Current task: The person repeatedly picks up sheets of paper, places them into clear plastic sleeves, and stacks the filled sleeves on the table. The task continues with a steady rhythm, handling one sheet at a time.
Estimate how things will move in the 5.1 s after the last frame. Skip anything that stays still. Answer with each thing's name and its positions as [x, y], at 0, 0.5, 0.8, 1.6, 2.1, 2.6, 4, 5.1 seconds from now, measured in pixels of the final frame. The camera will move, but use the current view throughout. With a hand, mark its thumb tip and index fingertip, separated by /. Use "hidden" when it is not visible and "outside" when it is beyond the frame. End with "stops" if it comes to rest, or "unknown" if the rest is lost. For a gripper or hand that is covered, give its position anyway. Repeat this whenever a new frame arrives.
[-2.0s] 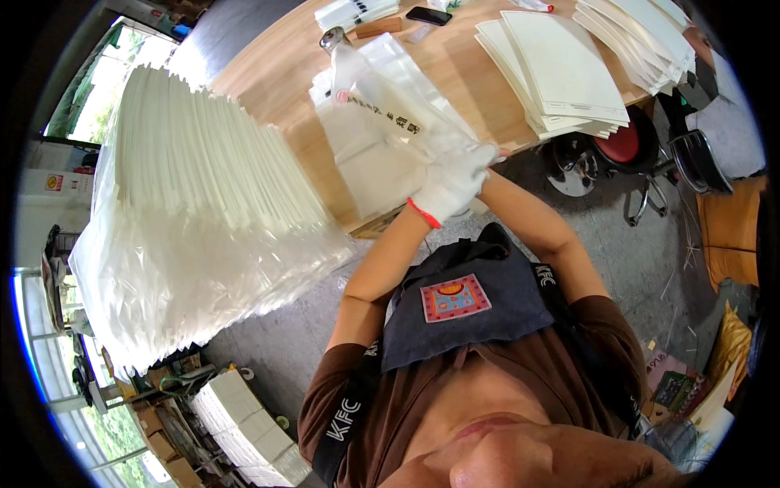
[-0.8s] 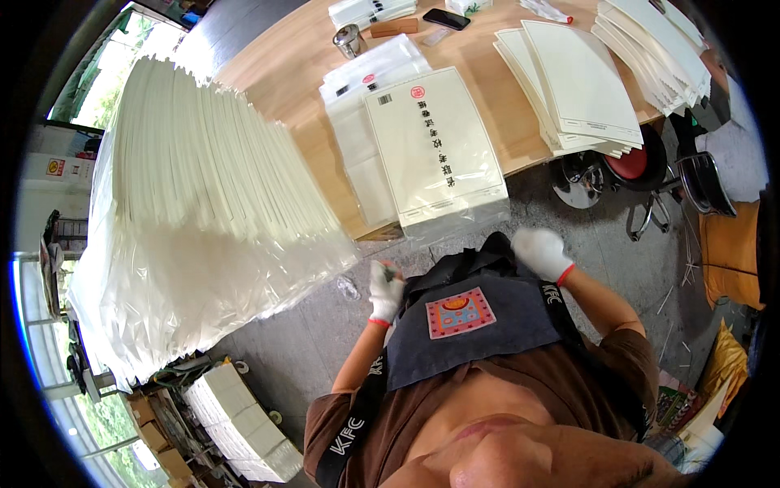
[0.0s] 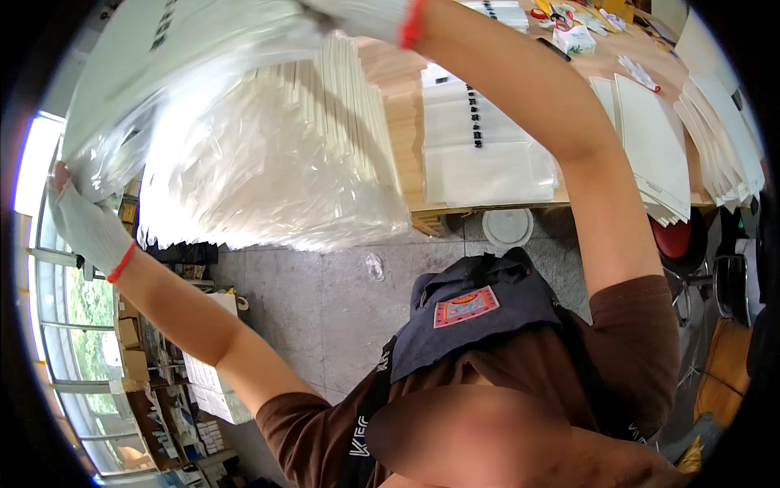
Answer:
clear printed plastic sleeve: [487, 146] [487, 146] [511, 127] [532, 127] [556, 142] [555, 131] [531, 130] [518, 125]
cream paper sheet: hidden hidden hidden hidden hidden hidden [546, 206] [521, 136]
left hand: [75, 168]/[74, 163] [427, 195]/[416, 179] [458, 186]/[447, 170] [479, 120]/[477, 110] [556, 216]/[573, 210] [547, 167]/[550, 163] [501, 182]/[505, 165] [553, 201]/[568, 194]
right hand: outside/[295, 20] [464, 118]/[451, 130] [557, 202]/[545, 209] [508, 163]/[505, 173] [508, 168]/[510, 164] [627, 185]/[632, 176] [562, 222]/[566, 219] [520, 157]/[527, 148]

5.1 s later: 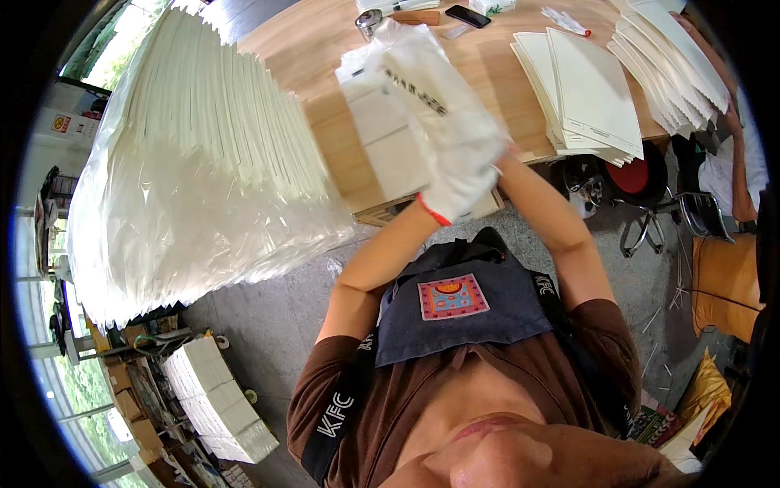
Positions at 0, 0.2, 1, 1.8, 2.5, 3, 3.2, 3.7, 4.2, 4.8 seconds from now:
clear printed plastic sleeve: [433, 104] [427, 116] [433, 190] [427, 151] [87, 161] hidden hidden hidden hidden hidden
cream paper sheet: [445, 110] [451, 130] [432, 181] [426, 139] [84, 143] hidden hidden hidden hidden hidden
clear printed plastic sleeve: hidden hidden [392, 64] [392, 64] [392, 64] [413, 119] [421, 120] [423, 115] [451, 128] [444, 98]
left hand: [492, 170]/[507, 159] [483, 172]/[493, 161] [399, 278]/[393, 275] [394, 197]/[391, 200] [58, 268]/[59, 275] [424, 169]/[419, 163] [419, 159]/[416, 159] [398, 105]/[401, 107] [497, 189]/[512, 181] [468, 140]/[472, 136]
right hand: [448, 131]/[454, 120] [445, 158]/[449, 145] [513, 256]/[522, 254] [484, 186]/[478, 184] [118, 87]/[140, 98] [451, 127]/[442, 141] [472, 177]/[465, 190] [445, 148]/[445, 150] [462, 165]/[465, 159] [565, 132]/[565, 112]

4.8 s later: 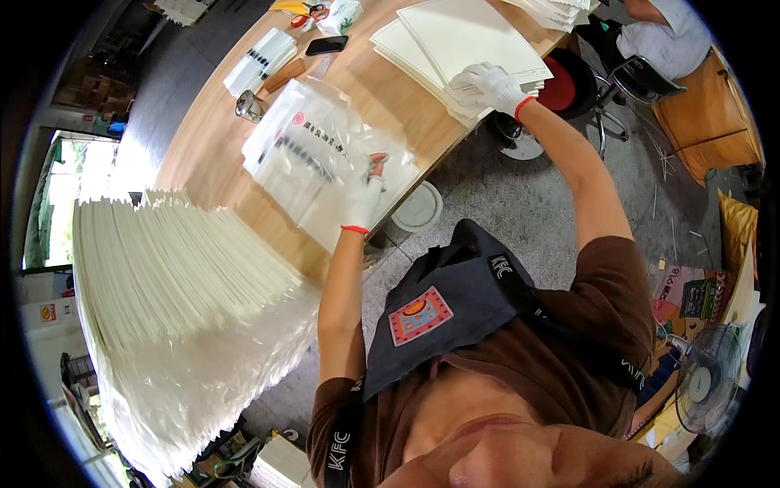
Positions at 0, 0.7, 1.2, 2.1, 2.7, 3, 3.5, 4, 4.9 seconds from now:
clear printed plastic sleeve: [335, 146] [326, 159] [352, 161] [348, 155] [365, 212] [358, 204] [351, 193] [102, 336] hidden
cream paper sheet: [469, 43] [441, 141] [456, 130] [374, 147] [378, 215] [364, 192] [349, 179] [75, 331] hidden
clear printed plastic sleeve: hidden hidden hidden hidden [247, 190] [247, 190] [247, 190] [247, 190] [334, 171]
left hand: [380, 167]/[384, 160] [398, 164]/[402, 155] [383, 154]/[384, 141] [426, 176]/[435, 160] [385, 299]/[380, 298] [385, 291]/[380, 291] [354, 246]/[355, 251] unknown
right hand: [467, 100]/[457, 81] [491, 134]/[478, 129] [477, 150]/[476, 142] [393, 181]/[388, 173] [471, 228]/[471, 218] [464, 224]/[475, 221] [428, 188]/[422, 191] [118, 214]/[130, 224] [399, 198]/[401, 212]

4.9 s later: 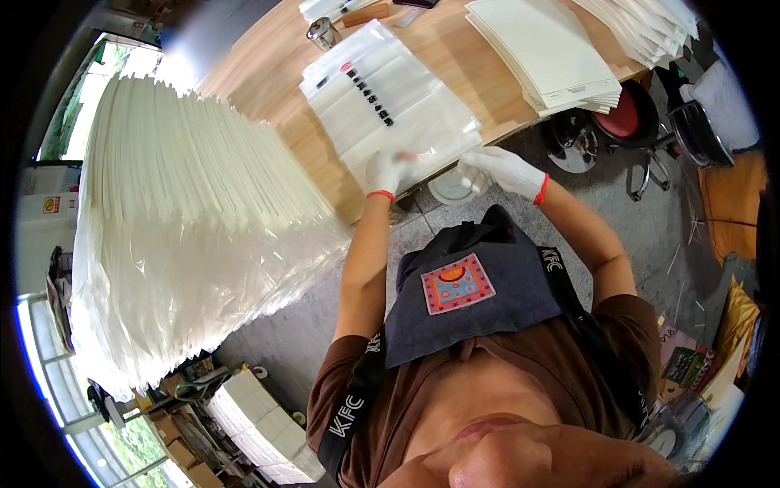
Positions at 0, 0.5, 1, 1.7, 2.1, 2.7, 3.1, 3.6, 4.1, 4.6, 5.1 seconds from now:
clear printed plastic sleeve: [392, 116] [396, 113] [413, 119] [403, 109] [384, 117] [366, 130] [400, 118] [394, 122] [415, 140] stops
cream paper sheet: [542, 51] [542, 51] [542, 51] [555, 49] [514, 108] [440, 124] [468, 148] [425, 131] [428, 170] [415, 133] [413, 128]
left hand: [407, 161]/[404, 159] [360, 100]/[358, 94] [488, 169]/[497, 154] [501, 101]/[507, 102] [478, 142]/[476, 132] [328, 98]/[348, 72] [440, 209]/[441, 195] [444, 166]/[449, 154] [380, 208]/[378, 204] [401, 245]/[399, 243] [381, 204]/[380, 201]
right hand: [461, 157]/[456, 172] [427, 140]/[439, 143] [425, 157]/[427, 152] [541, 110]/[546, 110] [543, 127]/[534, 115] [520, 154]/[521, 147] [493, 144]/[485, 153] [448, 183]/[443, 165] [494, 172]/[499, 168] [510, 180]/[519, 185] [490, 212]/[491, 217]

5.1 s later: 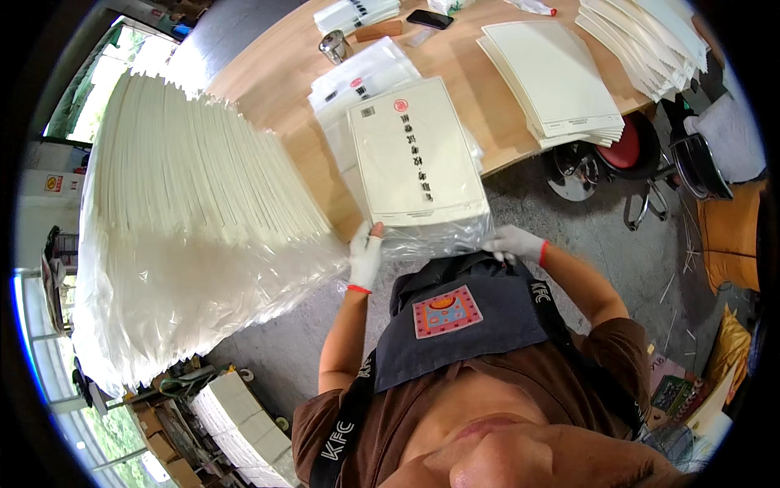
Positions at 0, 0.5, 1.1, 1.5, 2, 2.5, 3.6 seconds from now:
clear printed plastic sleeve: [418, 165] [188, 237] hidden hidden hidden hidden hidden
cream paper sheet: [417, 152] [166, 198] hidden hidden hidden hidden hidden
clear printed plastic sleeve: [353, 93] [353, 93] [353, 93] [395, 140] [396, 139] [418, 144] [397, 147]
cream paper sheet: [555, 76] [555, 76] [555, 76] [555, 76] [555, 76] [555, 76] [513, 152]
left hand: [379, 225]/[379, 221] [111, 371]/[101, 339] [203, 344]/[166, 333] [412, 183]/[407, 183] [362, 117]/[372, 119] [494, 203]/[506, 192] [484, 185]/[480, 156]
right hand: [486, 239]/[486, 244] [328, 141]/[306, 108] [155, 143]/[189, 151] [458, 178]/[458, 189] [424, 161]/[434, 167] [433, 178]/[436, 171] [536, 161]/[527, 151]

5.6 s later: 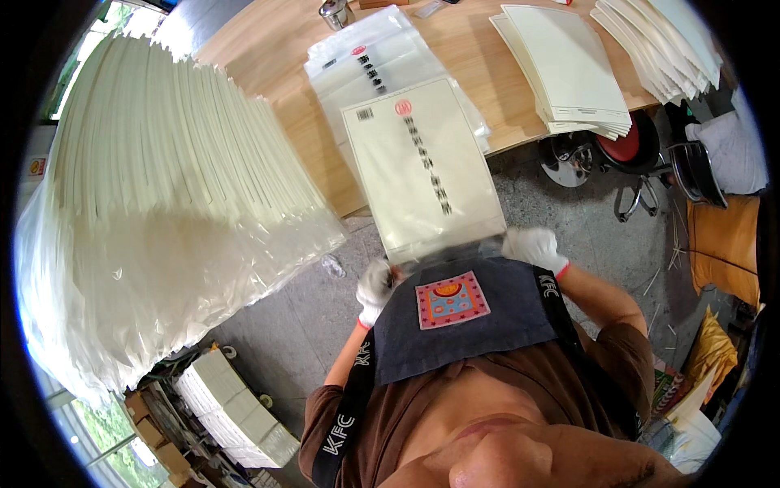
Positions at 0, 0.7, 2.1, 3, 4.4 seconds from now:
clear printed plastic sleeve: [424, 177] [418, 136] hidden hidden hidden
cream paper sheet: [423, 168] [419, 124] hidden hidden hidden
clear printed plastic sleeve: [366, 73] [366, 73] [398, 112] [429, 120] [420, 140]
cream paper sheet: [567, 63] [567, 63] [567, 63] [567, 63] [535, 122]
left hand: [397, 265]/[391, 269] [390, 197]/[389, 201] [407, 157]/[403, 156] [485, 165]/[500, 155] [510, 183]/[508, 141]
right hand: [507, 243]/[515, 241] [479, 173]/[473, 171] [463, 163]/[457, 177] [436, 148]/[431, 135] [530, 148]/[530, 142]

